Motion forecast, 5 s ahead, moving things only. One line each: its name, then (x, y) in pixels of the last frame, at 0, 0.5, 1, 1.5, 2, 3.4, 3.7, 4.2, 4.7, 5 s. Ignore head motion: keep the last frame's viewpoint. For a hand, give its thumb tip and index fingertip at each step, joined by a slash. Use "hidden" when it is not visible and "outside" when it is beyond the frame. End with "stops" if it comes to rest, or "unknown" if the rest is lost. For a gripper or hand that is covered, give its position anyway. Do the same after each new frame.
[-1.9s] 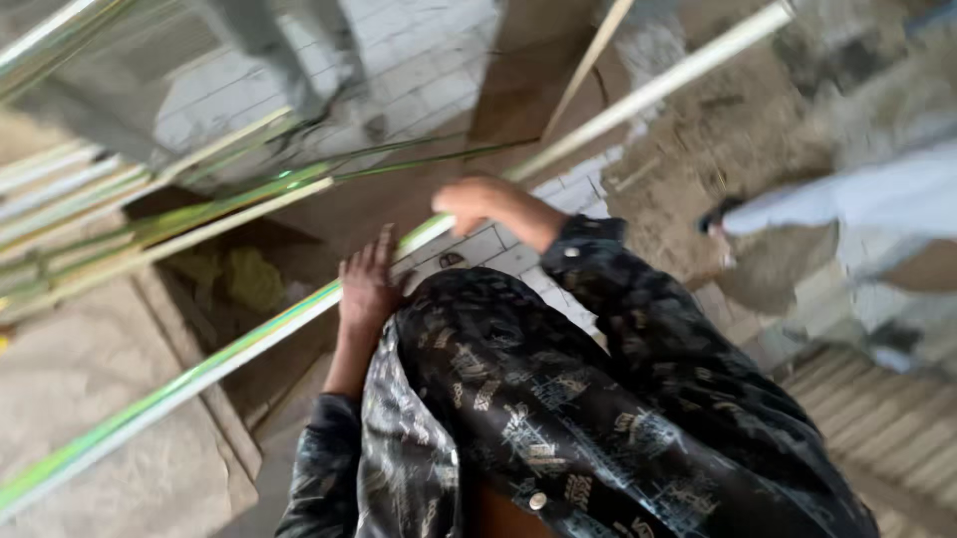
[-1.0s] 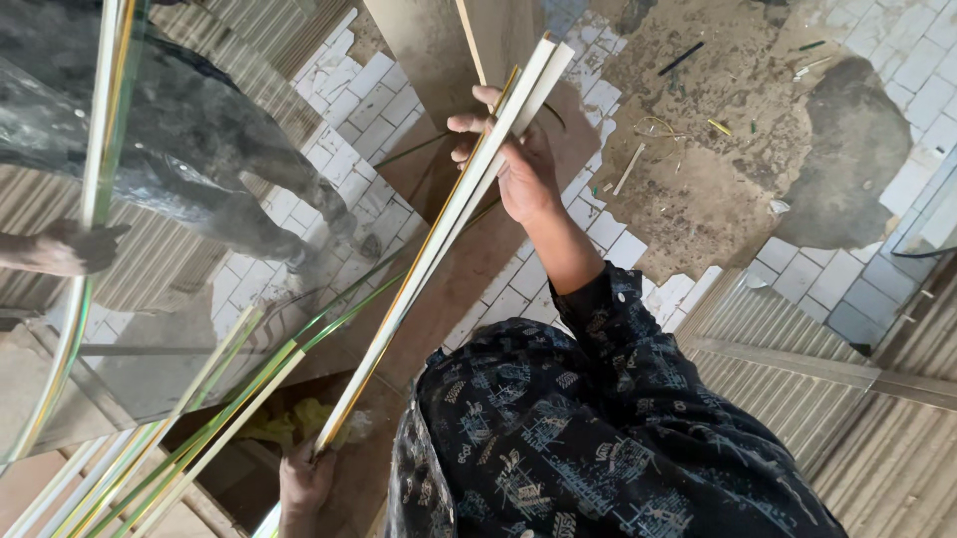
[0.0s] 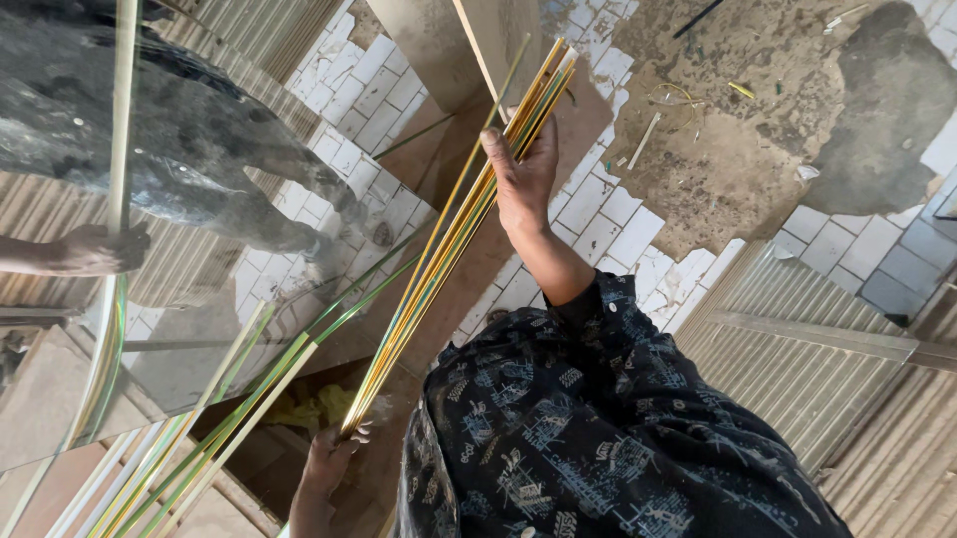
bundle of long white, green and gold trim strips: (396, 336) (391, 345) (393, 349) (395, 339) (397, 345) (300, 481) (266, 503) outside outside outside
left hand: (357, 440)/(365, 430) (354, 441)/(364, 426) (357, 440)/(364, 424) (355, 437)/(360, 421) (355, 440)/(363, 420) (414, 488)/(365, 491) outside outside outside outside
right hand: (490, 131)/(514, 112) (520, 127)/(503, 110) (524, 127)/(504, 106) (532, 119)/(510, 98) (525, 126)/(506, 112) (380, 282)/(370, 291) (372, 280)/(375, 308) (346, 497)/(350, 483) outside outside

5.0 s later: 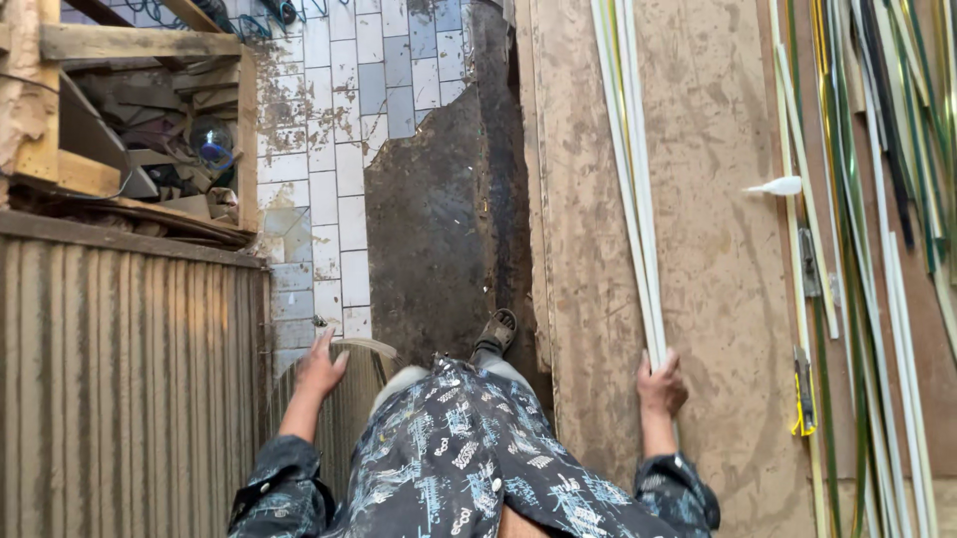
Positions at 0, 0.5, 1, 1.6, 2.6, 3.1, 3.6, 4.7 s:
bundle of long white, green and gold trim strips: (631, 164) (606, 124) (573, 75) (593, 58) outside (620, 46) outside outside
left hand: (351, 350)/(332, 320) (367, 281)/(355, 255) (349, 171)/(342, 150) (491, 48)/(497, 7) outside outside outside outside
right hand: (644, 343)/(673, 342) (635, 344)/(667, 345) (609, 279)/(638, 283) (602, 191)/(627, 196) (593, 164)/(642, 171) (618, 173)/(655, 217) (607, 170)/(626, 180) outside

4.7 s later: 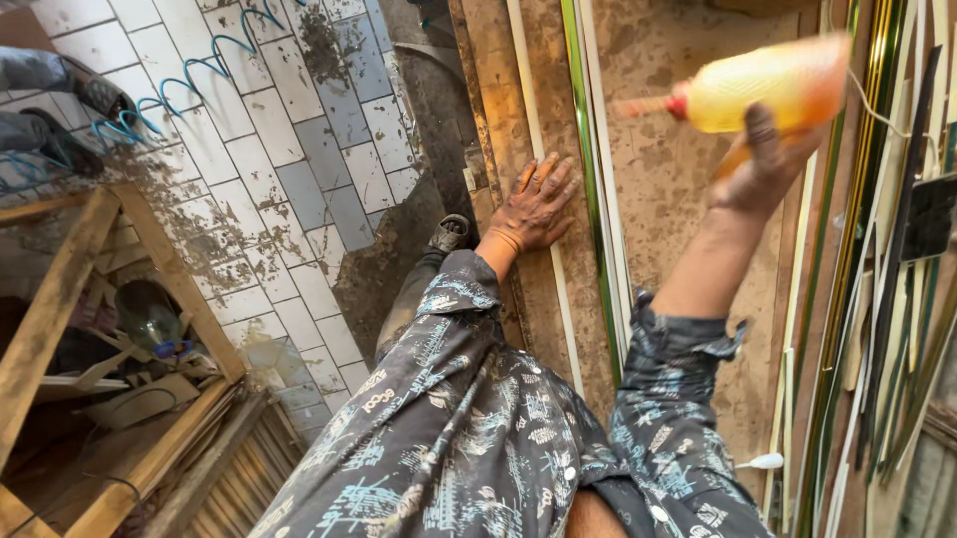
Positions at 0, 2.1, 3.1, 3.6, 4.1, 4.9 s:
yellow glue bottle with red nozzle: (755, 87) (608, 19) (616, 185) (610, 314) (597, 445) (583, 528)
left hand: (579, 219)/(585, 171) (588, 212)/(592, 162) (582, 218)/(591, 195) (502, 289)/(512, 272) (544, 387)/(572, 372) (539, 327)/(549, 320)
right hand: (717, 96)/(769, 50) (580, 9)/outside (607, 190)/(640, 187) (600, 316)/(628, 314) (588, 439)/(606, 444) (579, 517)/(585, 532)

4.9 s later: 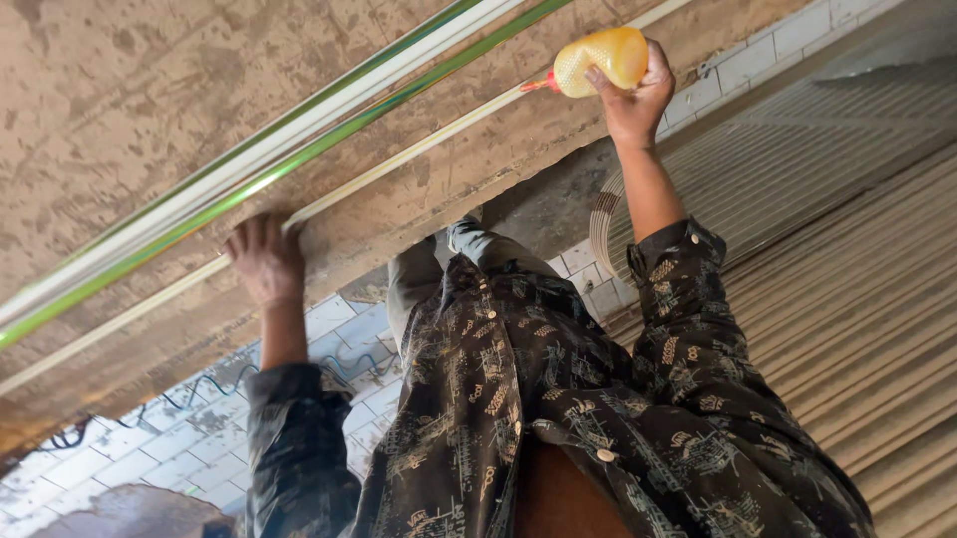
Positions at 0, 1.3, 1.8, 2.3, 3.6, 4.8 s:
yellow glue bottle with red nozzle: (598, 63) outside outside outside outside outside
left hand: (301, 222)/(283, 215) (477, 140)/(475, 114) (375, 198)/(373, 186) (379, 199)/(377, 190) (415, 177)/(412, 161) (372, 177)/(364, 157)
right hand: (588, 67)/(616, 45) outside outside outside outside outside

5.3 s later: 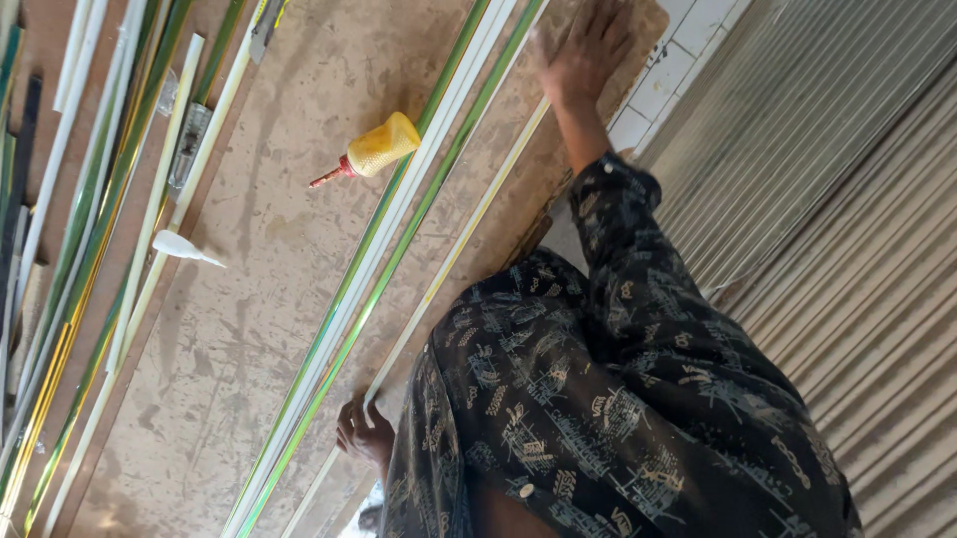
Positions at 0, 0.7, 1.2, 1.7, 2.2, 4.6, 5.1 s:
left hand: (369, 398)/(357, 390) (393, 376)/(381, 366) (384, 322)/(377, 307) (389, 314)/(375, 305) (368, 360)/(352, 350) (316, 453)/(315, 440) (348, 432)/(338, 416)
right hand: (537, 20)/outside (517, 101)/(557, 40) (527, 196)/(482, 176) (456, 302)/(404, 308) (453, 312)/(405, 312) outside (308, 480)/(285, 482)

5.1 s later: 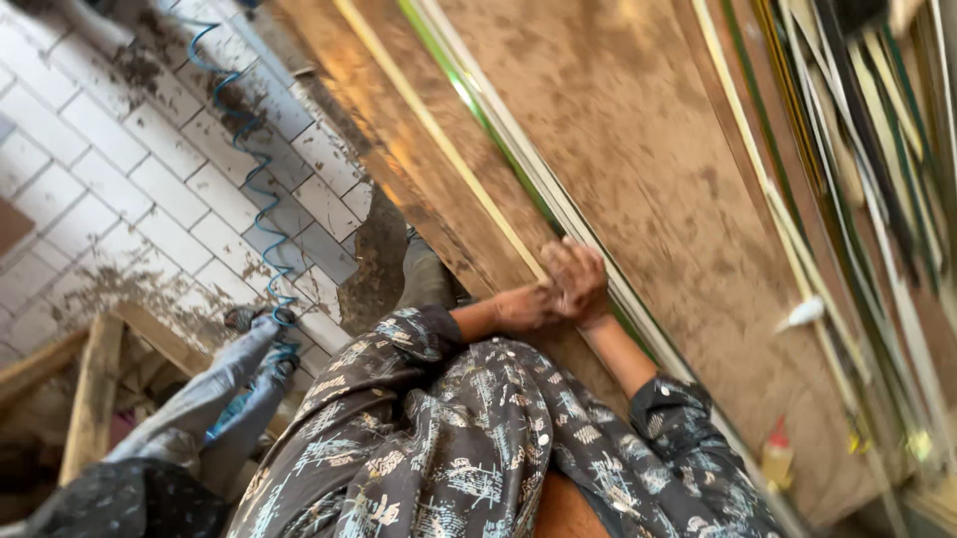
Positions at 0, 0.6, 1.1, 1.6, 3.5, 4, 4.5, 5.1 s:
yellow glue bottle with red nozzle: (776, 460) (776, 460) (776, 460) (776, 460) hidden hidden outside (508, 155)
long trim strip with shiny green face and white back: (516, 172) (572, 277) (556, 274) (556, 297) (443, 106) stops
left hand: (551, 320)/(567, 312) (548, 244)/(558, 244) (532, 245)/(545, 244) (520, 261)/(532, 259) (557, 264)/(566, 261) (562, 268)/(566, 268) (556, 267)/(569, 264) (541, 274)/(560, 262)
right hand: (538, 281)/(545, 251) (664, 405)/(690, 394) (662, 413)/(662, 422) (701, 429)/(736, 455) unknown

